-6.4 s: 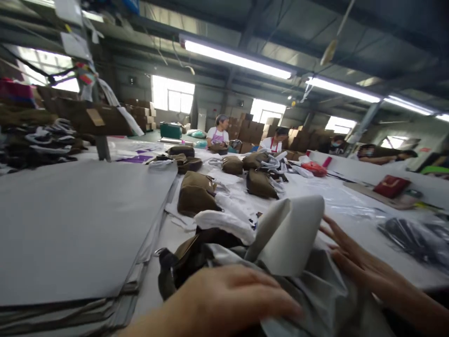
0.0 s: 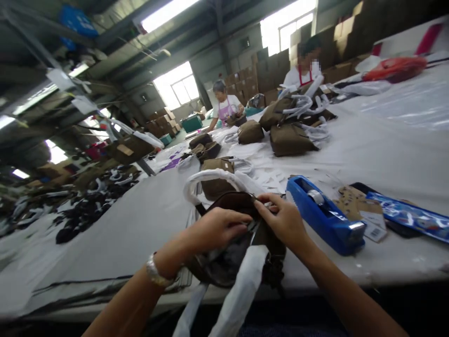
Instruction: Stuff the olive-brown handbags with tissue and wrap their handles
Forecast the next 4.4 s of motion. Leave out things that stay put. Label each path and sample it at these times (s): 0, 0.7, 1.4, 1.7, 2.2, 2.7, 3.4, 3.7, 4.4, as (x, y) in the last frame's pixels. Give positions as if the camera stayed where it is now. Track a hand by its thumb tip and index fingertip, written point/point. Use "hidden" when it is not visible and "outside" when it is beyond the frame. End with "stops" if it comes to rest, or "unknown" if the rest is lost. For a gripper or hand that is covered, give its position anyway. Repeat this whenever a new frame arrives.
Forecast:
olive-brown handbag with charm: (232, 242) (203, 250) (197, 240) (206, 244) (216, 247) (220, 243) (214, 249) (219, 240) (219, 249)
crumpled stuffing tissue: (228, 257) hidden hidden (203, 249) (214, 247) (219, 246) hidden hidden hidden
left hand: (248, 232)/(254, 228) (194, 246)/(208, 237) (174, 225)/(190, 227) (180, 224)/(189, 227) (188, 206)/(192, 209) (189, 199)/(196, 199) (253, 252)/(249, 249) (252, 245)/(253, 238) (250, 230)/(241, 248)

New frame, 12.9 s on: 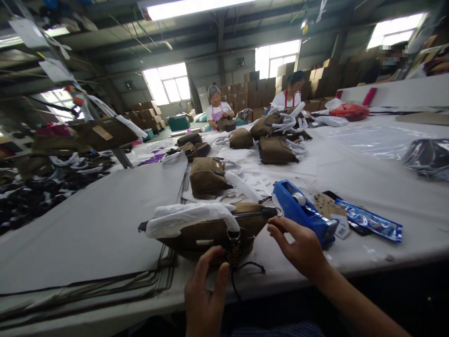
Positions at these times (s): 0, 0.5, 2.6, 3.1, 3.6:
olive-brown handbag with charm: (209, 232) (210, 231) hidden hidden (198, 225)
small white wrapping sheet: hidden hidden hidden (316, 142) (273, 274)
left hand: (223, 262)/(219, 249) (236, 257)/(233, 246) unknown
right hand: (269, 227)/(268, 223) (249, 266)/(240, 263) (301, 172)/(303, 170) (329, 153)/(328, 151) (292, 261)/(281, 258)

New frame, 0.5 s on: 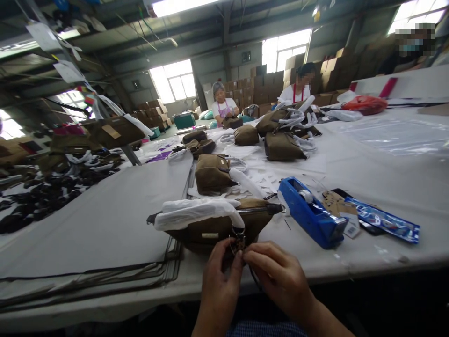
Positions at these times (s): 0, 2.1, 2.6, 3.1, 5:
olive-brown handbag with charm: (214, 227) hidden hidden (202, 220) hidden
olive-brown handbag with wrapped handles: (213, 174) (213, 174) (213, 174) (213, 174) (282, 127)
small white wrapping sheet: hidden hidden (325, 138) (277, 271) hidden
right hand: (253, 261)/(244, 259) (308, 170)/(311, 168) (339, 149)/(338, 147) (297, 258)/(286, 256) (325, 91)/(318, 98)

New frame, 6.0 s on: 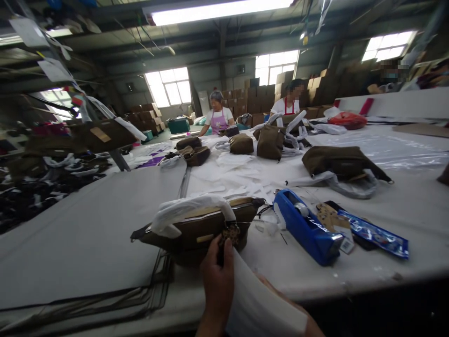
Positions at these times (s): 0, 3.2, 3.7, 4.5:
small white wrapping sheet: (260, 301) (240, 264) (229, 262) (226, 259)
left hand: (228, 242)/(226, 236) (231, 261)/(223, 258) (234, 263)/(233, 256) (229, 256)/(229, 251)
right hand: (266, 324)/(250, 286) (253, 253)/(242, 250) (240, 258)/(240, 249) (233, 249)/(232, 249)

